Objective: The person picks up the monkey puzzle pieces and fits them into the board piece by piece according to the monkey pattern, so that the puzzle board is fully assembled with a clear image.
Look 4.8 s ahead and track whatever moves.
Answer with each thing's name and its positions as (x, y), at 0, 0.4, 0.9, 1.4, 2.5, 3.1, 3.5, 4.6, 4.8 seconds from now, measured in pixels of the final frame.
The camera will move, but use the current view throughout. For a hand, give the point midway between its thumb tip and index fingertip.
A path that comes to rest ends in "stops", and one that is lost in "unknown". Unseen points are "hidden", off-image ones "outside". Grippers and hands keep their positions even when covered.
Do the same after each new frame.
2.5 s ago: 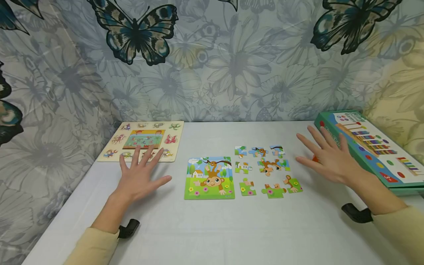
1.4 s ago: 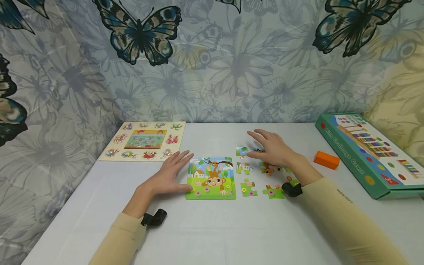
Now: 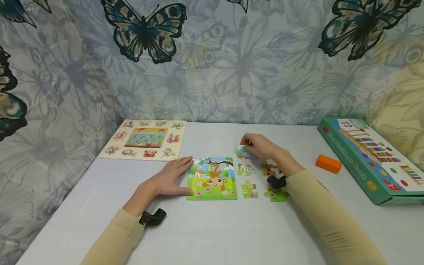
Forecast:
puzzle corner piece with cloud and sky: (243, 152) (235, 152) (213, 156) (199, 165) stops
right hand: (248, 148) (239, 147) (218, 152) (206, 161) (207, 170) (209, 169) (208, 168) (234, 161) (242, 165)

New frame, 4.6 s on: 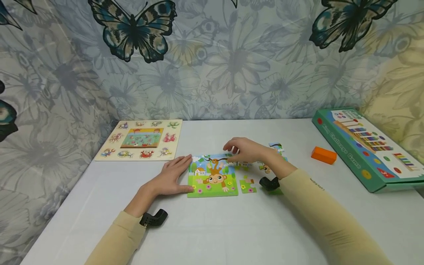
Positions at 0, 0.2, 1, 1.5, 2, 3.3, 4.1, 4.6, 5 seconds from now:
puzzle edge piece with house: (243, 166) (243, 166) (242, 165) (242, 166) (238, 162) (217, 164) (200, 172) stops
right hand: (231, 157) (239, 161) (252, 168) (251, 164) (250, 158) (227, 161) (210, 170) (208, 177) (207, 177)

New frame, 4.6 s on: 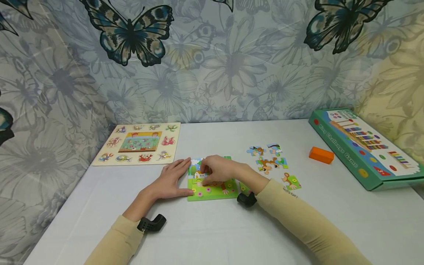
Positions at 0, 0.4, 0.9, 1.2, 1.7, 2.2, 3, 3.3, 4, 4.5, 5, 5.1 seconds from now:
puzzle edge piece with branch and monkey tail: (256, 151) (256, 151) (256, 151) (256, 151) (256, 151) (256, 150) (256, 150) (256, 151) (236, 150) (219, 158) (210, 164) (211, 165)
right hand: (208, 180) (207, 180) (211, 172) (222, 160) (248, 147) (261, 147) (262, 149) (263, 146) (244, 147) (225, 154) (217, 159) (217, 160)

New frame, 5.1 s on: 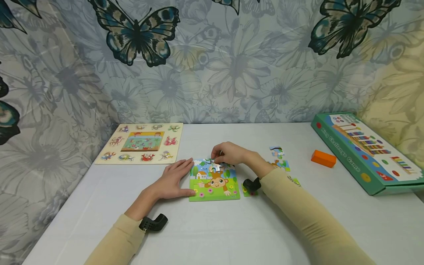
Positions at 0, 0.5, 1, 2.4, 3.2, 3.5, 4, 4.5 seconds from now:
puzzle corner piece with branch and sky: (277, 152) (277, 152) (277, 152) (277, 152) (277, 151) (279, 149) (274, 146) (255, 150)
right hand: (219, 161) (219, 168) (218, 168) (280, 144) (283, 151) (285, 148) (280, 144) (262, 148)

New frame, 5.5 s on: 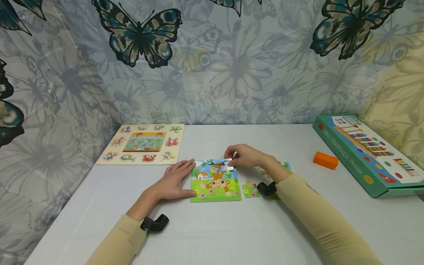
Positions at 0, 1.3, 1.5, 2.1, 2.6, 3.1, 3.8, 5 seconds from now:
puzzle centre piece with monkey face: (268, 170) (268, 170) (268, 170) (268, 170) (268, 170) (268, 168) (267, 167) (238, 171)
right hand: (233, 163) (231, 167) (233, 163) (251, 159) (265, 163) (271, 166) (272, 166) (244, 165)

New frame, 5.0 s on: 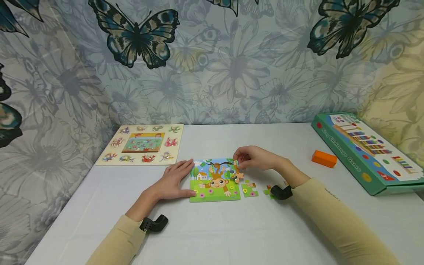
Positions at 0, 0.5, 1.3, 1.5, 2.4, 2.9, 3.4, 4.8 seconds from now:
puzzle centre piece with monkey face: (237, 171) (218, 176) stops
right hand: (242, 165) (224, 170) (218, 173) (217, 180) (218, 179) (222, 173) (248, 161) (285, 165)

